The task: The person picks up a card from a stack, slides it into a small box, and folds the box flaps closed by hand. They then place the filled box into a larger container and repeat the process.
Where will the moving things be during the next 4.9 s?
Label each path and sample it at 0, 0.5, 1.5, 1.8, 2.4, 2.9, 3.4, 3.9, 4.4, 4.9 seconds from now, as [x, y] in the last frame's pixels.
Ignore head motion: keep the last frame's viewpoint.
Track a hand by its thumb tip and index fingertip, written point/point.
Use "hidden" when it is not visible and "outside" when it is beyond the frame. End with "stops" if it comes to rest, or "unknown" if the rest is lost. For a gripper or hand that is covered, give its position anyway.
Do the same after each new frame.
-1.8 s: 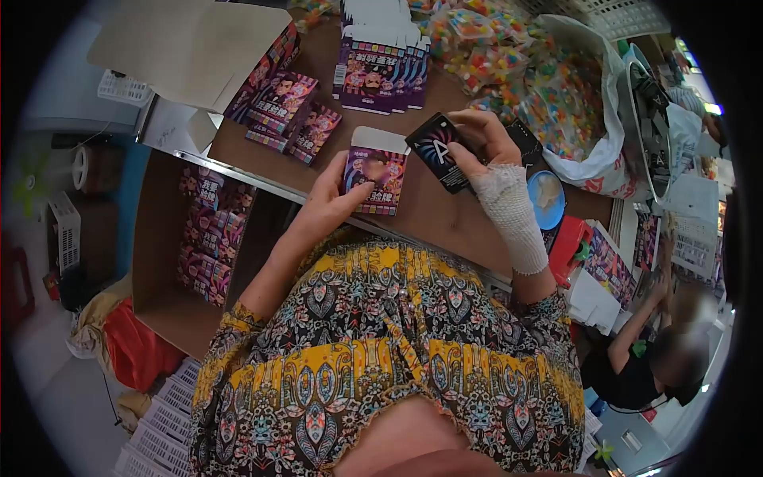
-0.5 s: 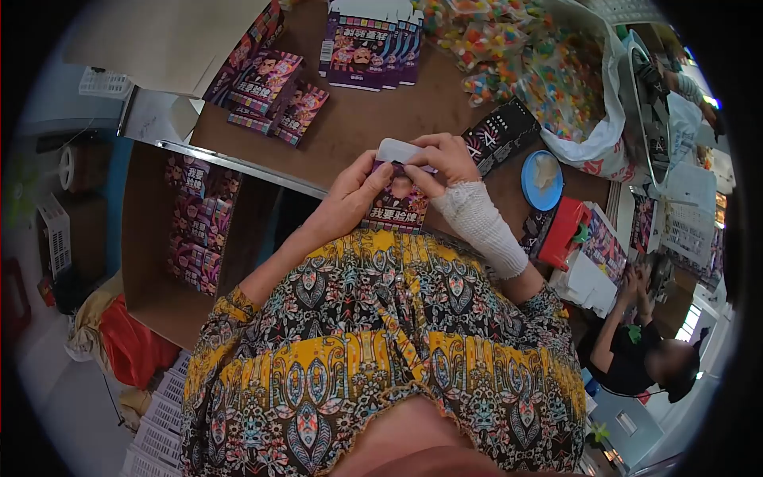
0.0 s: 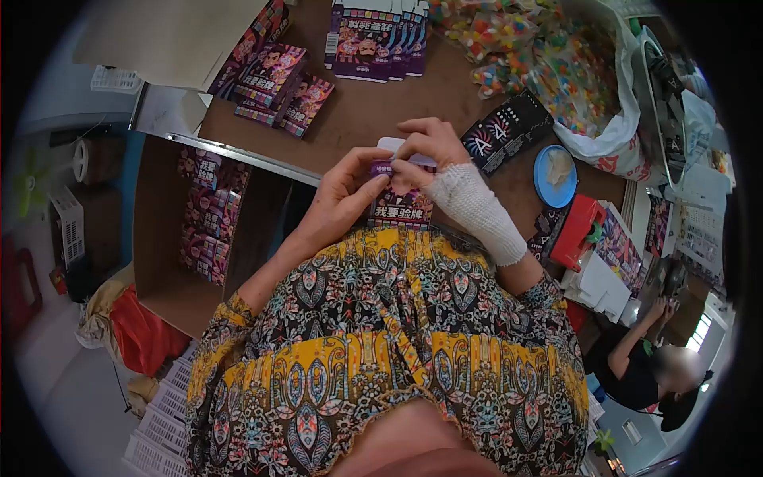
small purple card box: [402, 194] [400, 189] [407, 195] [408, 199] [281, 69] [291, 80] [285, 86] stops
small purple card box: [364, 42] [364, 42] [364, 42] [364, 42] [364, 42] [364, 42] [368, 33] [407, 61] [412, 120] [419, 169]
left hand: [383, 177]/[389, 155] [374, 161]/[390, 163] [397, 160]/[395, 160] [396, 168]/[393, 173] [274, 77]/[253, 54] [289, 84]/[253, 56] [350, 105]/[341, 60] [408, 129]/[400, 93] [392, 117]/[392, 86] [403, 152]/[407, 127]
right hand: [401, 157]/[408, 150] [424, 164]/[429, 150] [431, 167]/[430, 163] [437, 181]/[432, 177] [316, 74]/[319, 61] [316, 110]/[329, 86] [355, 58]/[339, 40] [427, 62]/[442, 41] [452, 99]/[461, 82] [434, 127]/[441, 95]

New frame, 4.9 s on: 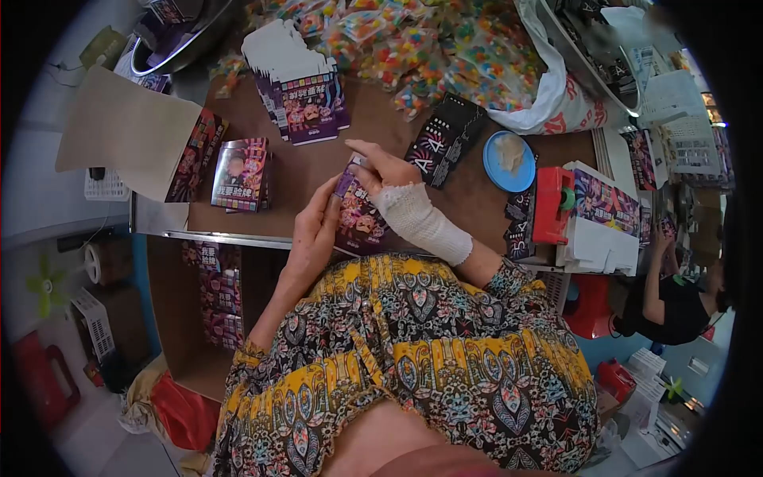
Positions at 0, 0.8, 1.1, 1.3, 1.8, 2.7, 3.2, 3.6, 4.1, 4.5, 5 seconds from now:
small purple card box: [361, 209] [337, 209] [344, 227] [354, 237] [354, 240] [357, 250] [398, 207] [425, 219] [423, 229] [428, 225] [354, 180]
bunch of black cards: hidden [429, 159] [429, 159] [429, 159] [429, 159] [429, 159] [429, 159] [428, 167] [425, 170] [421, 173] [405, 127]
left hand: [340, 200]/[339, 176] [318, 220]/[291, 181] [310, 219]/[312, 204] [318, 219]/[324, 224] [321, 230]/[324, 225] [325, 226]/[332, 226] [382, 217]/[400, 179] [406, 215]/[428, 189] [401, 224]/[422, 199] [398, 222]/[421, 197] [357, 204]/[358, 186]
right hand: [359, 169]/[353, 140] [359, 198]/[360, 156] [359, 208]/[350, 183] [363, 209]/[361, 197] [362, 217]/[358, 201] [369, 219]/[362, 209] [426, 168]/[420, 156] [448, 172]/[447, 153] [447, 177]/[448, 161] [433, 169]/[440, 160] [407, 129]/[415, 120]

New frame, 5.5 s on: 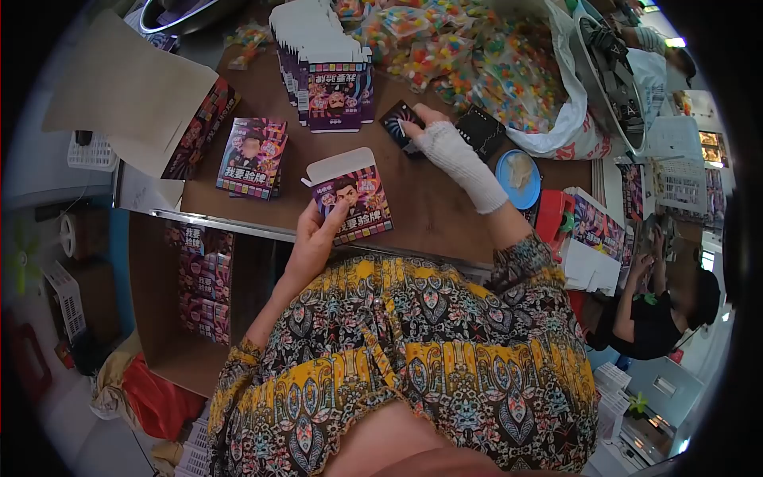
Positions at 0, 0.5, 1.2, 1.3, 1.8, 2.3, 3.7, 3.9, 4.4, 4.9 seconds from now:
small purple card box: [252, 155] [252, 155] [252, 155] [252, 155] [252, 155] [252, 155] [252, 155] [255, 155] [263, 153] [253, 176]
small purple card box: [352, 200] [350, 213] [361, 241] [364, 240] [364, 237] [366, 238] [331, 194] [264, 154] [241, 162] [241, 178]
small purple card box: hidden hidden hidden hidden hidden hidden hidden hidden [275, 150] [259, 158]
small purple card box: hidden hidden hidden hidden hidden hidden hidden hidden [288, 150] [279, 173]
small purple card box: hidden hidden hidden hidden hidden hidden hidden hidden [300, 150] [288, 161]
bunch of black cards: [403, 125] [401, 143] [369, 202] [373, 200] hidden hidden hidden hidden hidden hidden
left hand: [341, 204]/[346, 187] [341, 208]/[332, 179] [351, 228]/[344, 203] [353, 230]/[347, 204] [348, 229]/[329, 191] [341, 227]/[339, 211] [256, 172]/[222, 140] [262, 156]/[223, 136] [230, 156]/[250, 153] [228, 172]/[234, 174]
right hand: [404, 122]/[414, 118] [406, 148]/[397, 132] [369, 207]/[372, 178] [376, 204]/[379, 176] [358, 217]/[361, 212] [380, 221]/[379, 209] [357, 171]/[352, 157] [298, 125]/[298, 120] [306, 151]/[305, 118] [278, 152]/[275, 104]

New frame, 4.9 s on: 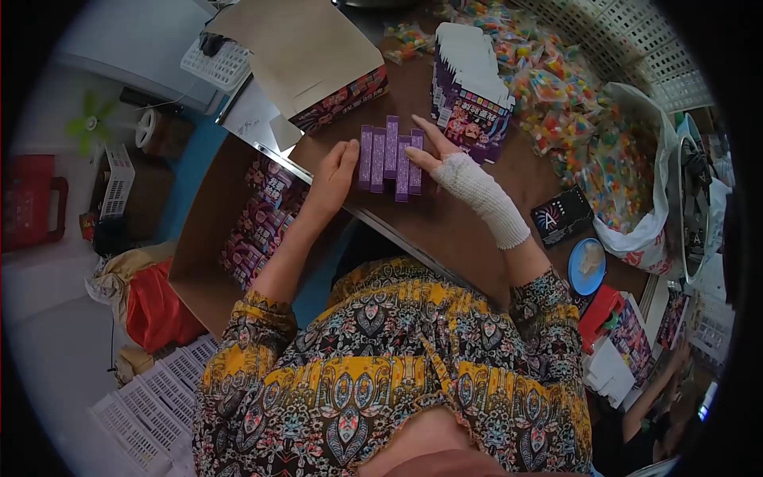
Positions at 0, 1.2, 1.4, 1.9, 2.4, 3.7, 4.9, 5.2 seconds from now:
small purple card box: [378, 161] [397, 160] [327, 99] [293, 70] hidden hidden hidden hidden
small purple card box: [366, 157] [398, 165] [344, 116] [307, 83] [301, 83] [293, 81] stops
small purple card box: [475, 122] [475, 122] [475, 122] [475, 122] [471, 124] [488, 146] [473, 229] [458, 249]
small purple card box: [391, 148] [393, 151] [313, 85] [286, 60] hidden hidden hidden hidden
small purple card box: [403, 169] [387, 140] [303, 73] [281, 52] hidden hidden hidden hidden
small purple card box: [415, 163] [382, 130] [293, 60] [276, 44] hidden hidden hidden hidden
left hand: [358, 146]/[360, 151] [403, 190]/[364, 119] [328, 121]/[286, 48] [289, 73]/[278, 22] [313, 51]/[305, 17] [463, 148]/[449, 111] [471, 218]/[481, 217] [464, 225]/[469, 195]
right hand: [410, 152]/[423, 109] [420, 171]/[421, 154] [415, 137]/[411, 105] [354, 104]/[365, 97] [482, 125]/[486, 112] [520, 137]/[520, 132] [498, 232]/[521, 208] [490, 240]/[498, 218]

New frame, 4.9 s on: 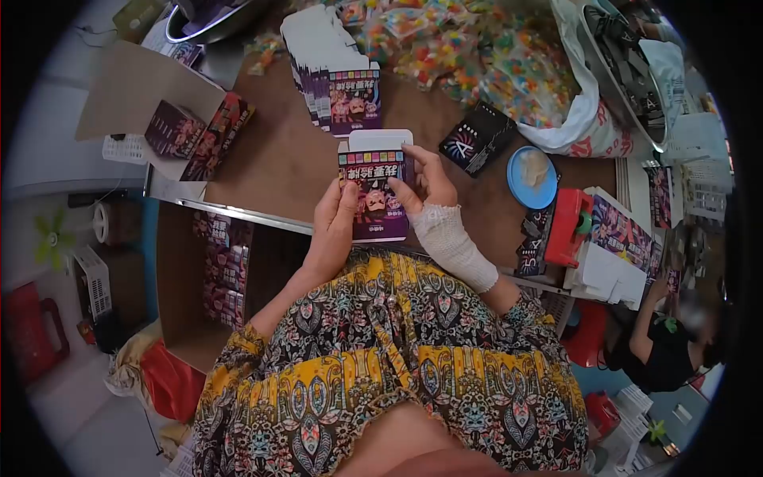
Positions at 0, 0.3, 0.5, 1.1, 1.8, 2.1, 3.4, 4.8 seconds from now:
small purple card box: [374, 191] [369, 216] [374, 230] [364, 239] [406, 212] [468, 210] [447, 258] [446, 254]
bunch of black cards: hidden hidden hidden hidden [464, 147] [464, 147] [434, 202] [436, 207]
left hand: [350, 183]/[365, 177] [349, 193]/[344, 162] [347, 203]/[351, 195] [337, 209]/[341, 204] [392, 204]/[412, 172] [437, 212]/[452, 195] [411, 250]/[431, 231] [412, 247]/[428, 230]
right hand: [393, 183]/[408, 149] [391, 195]/[392, 169] [394, 205]/[393, 185] [383, 202]/[380, 196] [467, 180]/[465, 168] [500, 166]/[507, 146] [456, 200]/[455, 180] [450, 207]/[451, 202]

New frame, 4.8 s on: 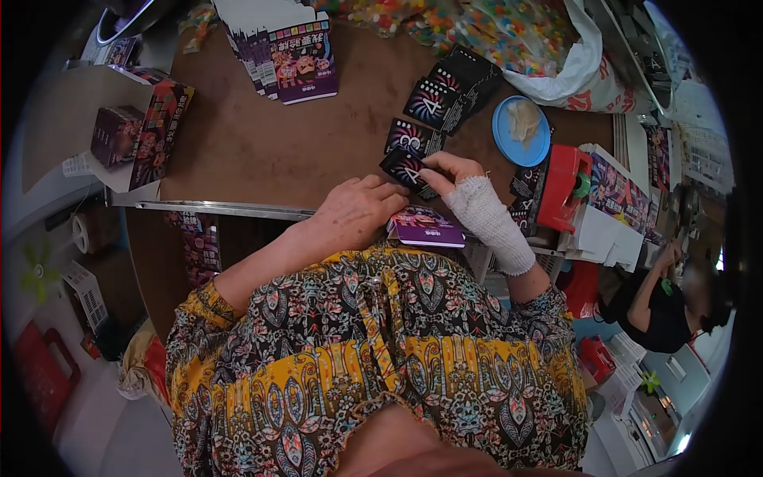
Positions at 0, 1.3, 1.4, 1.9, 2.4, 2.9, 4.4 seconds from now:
small purple card box: [426, 227] [301, 145] stops
bunch of black cards: [410, 172] [380, 178] [381, 176] [384, 181] stops
left hand: [385, 220]/[403, 201] [364, 186]/[366, 180] [364, 187]/[369, 181] [368, 190]/[373, 185] [363, 189]/[369, 183] [364, 185]/[366, 170] [362, 196]/[368, 189]
right hand: [426, 171]/[427, 164] [405, 177]/[407, 170] [408, 175]/[410, 165] [406, 177]/[411, 176] [430, 149]/[438, 149] [404, 174]/[409, 166] [443, 130]/[448, 120]

